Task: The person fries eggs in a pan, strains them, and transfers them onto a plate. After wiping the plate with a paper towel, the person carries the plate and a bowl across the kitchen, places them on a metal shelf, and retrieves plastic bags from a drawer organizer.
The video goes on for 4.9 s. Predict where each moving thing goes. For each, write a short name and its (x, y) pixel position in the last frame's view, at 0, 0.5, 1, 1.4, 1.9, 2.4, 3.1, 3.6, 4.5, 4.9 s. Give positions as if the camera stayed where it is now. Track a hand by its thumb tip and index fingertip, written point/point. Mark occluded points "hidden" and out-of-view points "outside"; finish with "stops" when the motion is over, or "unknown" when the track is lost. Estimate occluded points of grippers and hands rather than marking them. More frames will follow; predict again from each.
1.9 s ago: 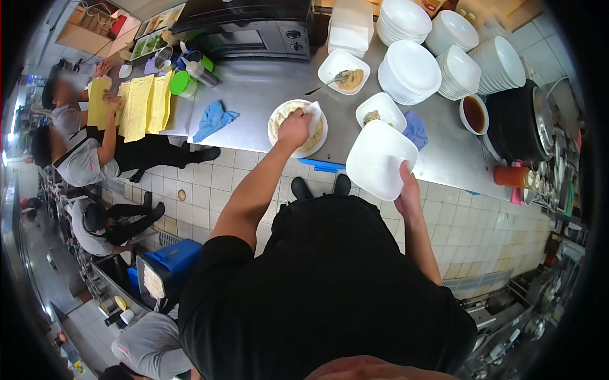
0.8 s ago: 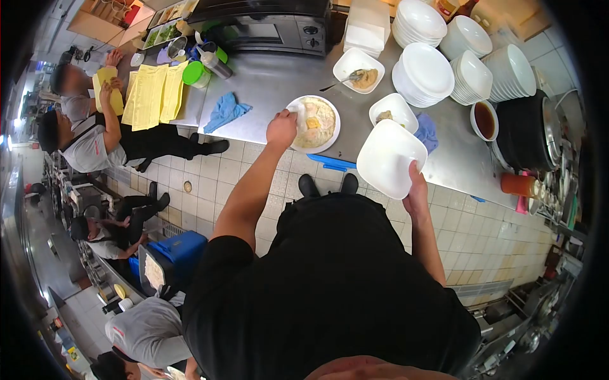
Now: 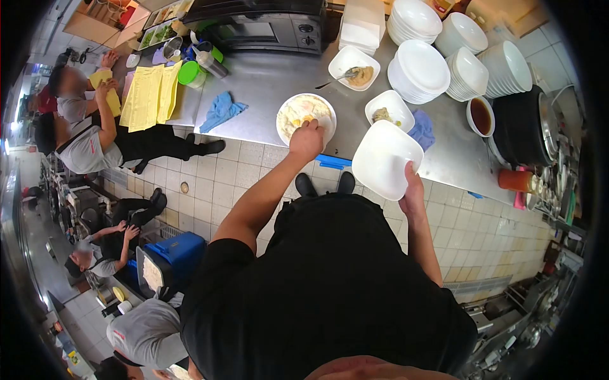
white square bowl: (387, 160) (397, 161) (394, 163) (397, 162) (387, 158) (392, 154) (393, 154) (396, 152) (391, 140) (382, 133)
white paper towel: (320, 130) (286, 116) (330, 133) (323, 129) hidden hidden hidden (302, 98) (295, 112) (297, 111)
left hand: (318, 139)/(318, 135) (286, 119)/(287, 108) (324, 138)/(325, 132) (321, 134)/(323, 125) (322, 140)/(325, 136) (324, 135)/(327, 132) (317, 106)/(318, 104) (298, 101)/(299, 99) (288, 107)/(290, 104) (290, 112)/(293, 107)
right hand: (412, 161)/(397, 157) (420, 164)/(405, 159) (417, 166)/(403, 159) (419, 165)/(405, 160) (412, 160)/(397, 156) (417, 157)/(401, 153) (417, 156)/(402, 153) (420, 155)/(405, 151) (416, 140)/(401, 137) (407, 132)/(392, 131)

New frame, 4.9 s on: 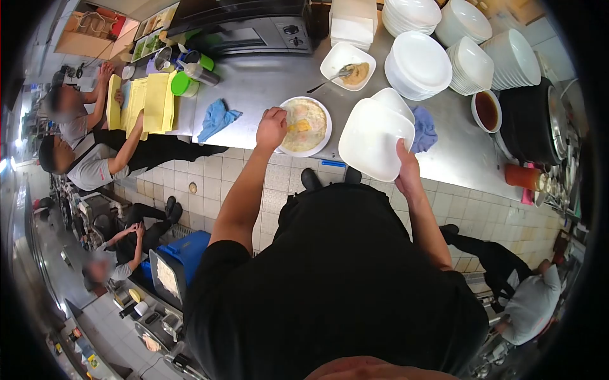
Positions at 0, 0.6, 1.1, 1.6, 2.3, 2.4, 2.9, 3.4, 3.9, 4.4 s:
white square bowl: (376, 140) (364, 137) (357, 136) (351, 141) (324, 152) (323, 152) (333, 150) (332, 150) (332, 148) (339, 148)
white paper towel: (289, 117) (289, 115) (288, 114) (281, 113) (283, 127) (283, 129) (285, 139) (284, 141) hidden hidden
left hand: (282, 119)/(285, 113) (281, 117)/(283, 111) (280, 120)/(283, 112) (274, 118)/(278, 111) (272, 133)/(281, 131) (271, 131)/(280, 129) (276, 148)/(285, 145) (276, 151)/(283, 148) (282, 157)/(291, 150) (291, 158)/(298, 150)
right hand: (402, 139)/(387, 136) (390, 136)/(376, 133) (382, 135)/(371, 132) (374, 138)/(364, 135) (344, 158)/(337, 151) (343, 158)/(336, 151) (355, 155)/(346, 148) (354, 155)/(345, 149) (354, 153)/(345, 147) (362, 155)/(350, 148)

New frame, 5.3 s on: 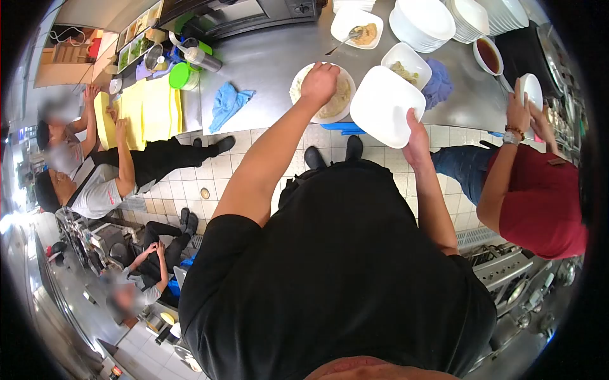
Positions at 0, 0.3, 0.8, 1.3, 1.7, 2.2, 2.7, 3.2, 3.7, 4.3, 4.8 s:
white plate of fried eggs: (323, 93) (323, 93) (323, 93) (323, 93) (323, 93) (323, 93) (323, 93) (323, 93) (323, 93) (323, 93) (323, 107)
white square bowl: (387, 106) (386, 106) (387, 104) (392, 105) (393, 105) (395, 101) (395, 104) (396, 102) (364, 104) (398, 89) (396, 90)
white paper towel: hidden hidden hidden hidden (329, 64) (309, 88) (318, 89) (329, 89) (342, 91) (404, 89) (399, 87)
left hand: (334, 78)/(336, 76) (329, 75)/(330, 73) (330, 74)/(331, 72) (329, 72)/(330, 70) (326, 70)/(329, 67) (303, 98)/(308, 93) (341, 106)/(340, 103) (338, 100)/(341, 96) (341, 94)/(345, 83) (313, 119)/(314, 128) (323, 130)/(319, 125)
right hand: (413, 109)/(398, 106) (411, 109)/(397, 105) (411, 107)/(398, 102) (416, 108)/(403, 103) (417, 107)/(404, 103) (419, 103)/(405, 99) (419, 107)/(405, 103) (421, 105)/(407, 101) (390, 98)/(377, 101) (422, 84)/(408, 85) (417, 82)/(404, 83)

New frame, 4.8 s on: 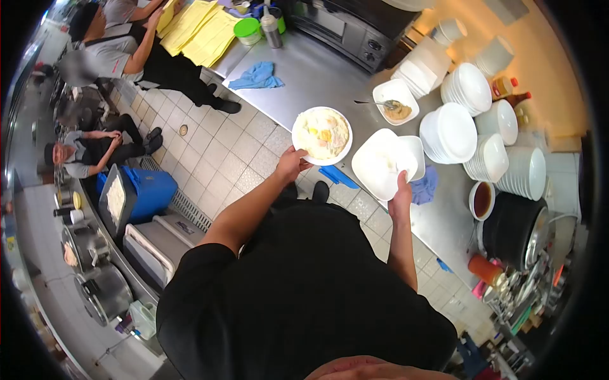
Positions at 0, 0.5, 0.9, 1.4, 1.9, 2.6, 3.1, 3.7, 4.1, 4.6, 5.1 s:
white plate of fried eggs: (322, 136) (287, 147) (176, 154) (117, 139) (100, 102) (86, 77) (84, 61) (95, 31) (109, 8) outside outside
white square bowl: (383, 165) (310, 136) (180, 131) (116, 125) (95, 90) (89, 59) (94, 46) (106, 15) outside outside outside
white paper towel: (387, 164) (312, 132) (179, 133) hidden hidden (89, 59) (94, 46) (106, 15) outside outside outside
left hand: (307, 151)/(307, 145) (273, 163)/(278, 153) (173, 169)/(176, 161) (119, 153)/(121, 148) (99, 112)/(102, 109) (86, 86)/(87, 84) (82, 69)/(84, 67) (92, 37)/(94, 35) (106, 13)/(109, 11) outside outside
right hand: (404, 171)/(394, 165) (326, 130)/(323, 129) (180, 121)/(184, 124) (115, 113)/(119, 118) (94, 83)/(97, 85) (89, 53)/(91, 56) (94, 43)/(96, 45) (106, 13)/(108, 15) outside outside outside

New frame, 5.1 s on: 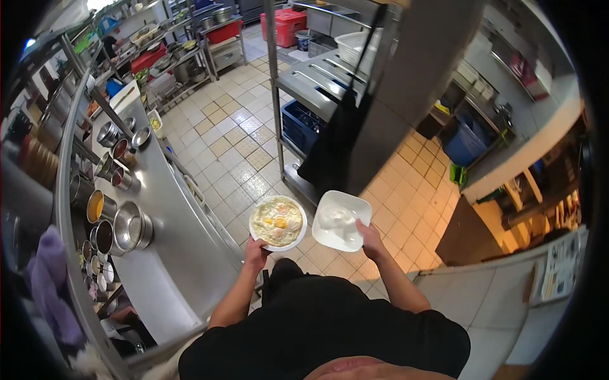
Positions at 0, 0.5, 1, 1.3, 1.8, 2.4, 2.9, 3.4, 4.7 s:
white plate of fried eggs: (278, 223) (228, 141) (229, 55) (257, 6) outside outside outside outside outside
white square bowl: (342, 220) (279, 166) (243, 106) (262, 92) (292, 85) (333, 122) (331, 65) stops
white paper towel: (338, 219) (277, 167) (242, 107) (263, 93) (294, 89) (331, 129) (332, 73) stops
pack of white plastic bags: hidden hidden hidden outside outside outside outside outside (340, 47)
left hand: (265, 242)/(266, 230) (216, 150)/(219, 142) (215, 59)/(220, 56) (243, 9)/(251, 8) outside outside outside outside outside
right hand: (357, 220)/(350, 220) (274, 136)/(271, 140) (245, 73)/(241, 77) (261, 62)/(259, 64) (282, 50)/(285, 54) (316, 60)/(315, 69) (312, 6)/(310, 9) outside (326, 44)/(332, 43)

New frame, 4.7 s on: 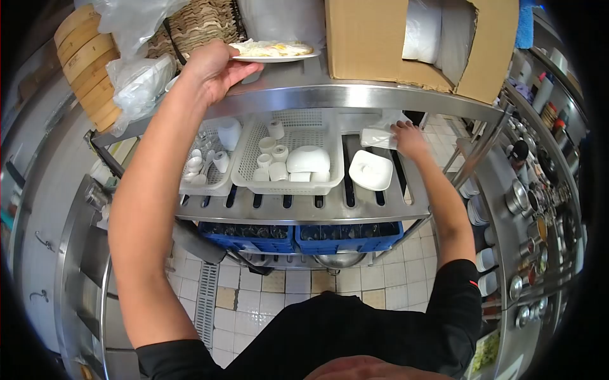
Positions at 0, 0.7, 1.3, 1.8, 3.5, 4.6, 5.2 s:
white square bowl: (371, 170) (371, 170) (343, 214) (166, 258) (121, 207) hidden hidden
white paper towel: (370, 171) (370, 171) (348, 210) (177, 258) (183, 206) hidden hidden
left hand: (239, 50)/(246, 52) (238, 48)/(222, 46) (213, 268)/(218, 265) (149, 270)/(154, 269) (116, 203)/(117, 202) (241, 289)/(243, 284) (303, 285)/(300, 279)
right hand: (398, 139)/(395, 131) (390, 154)/(398, 157) (339, 198)/(342, 197) (166, 242)/(174, 242) (171, 282)/(176, 286) (242, 374)/(242, 373) (203, 363)/(202, 360)

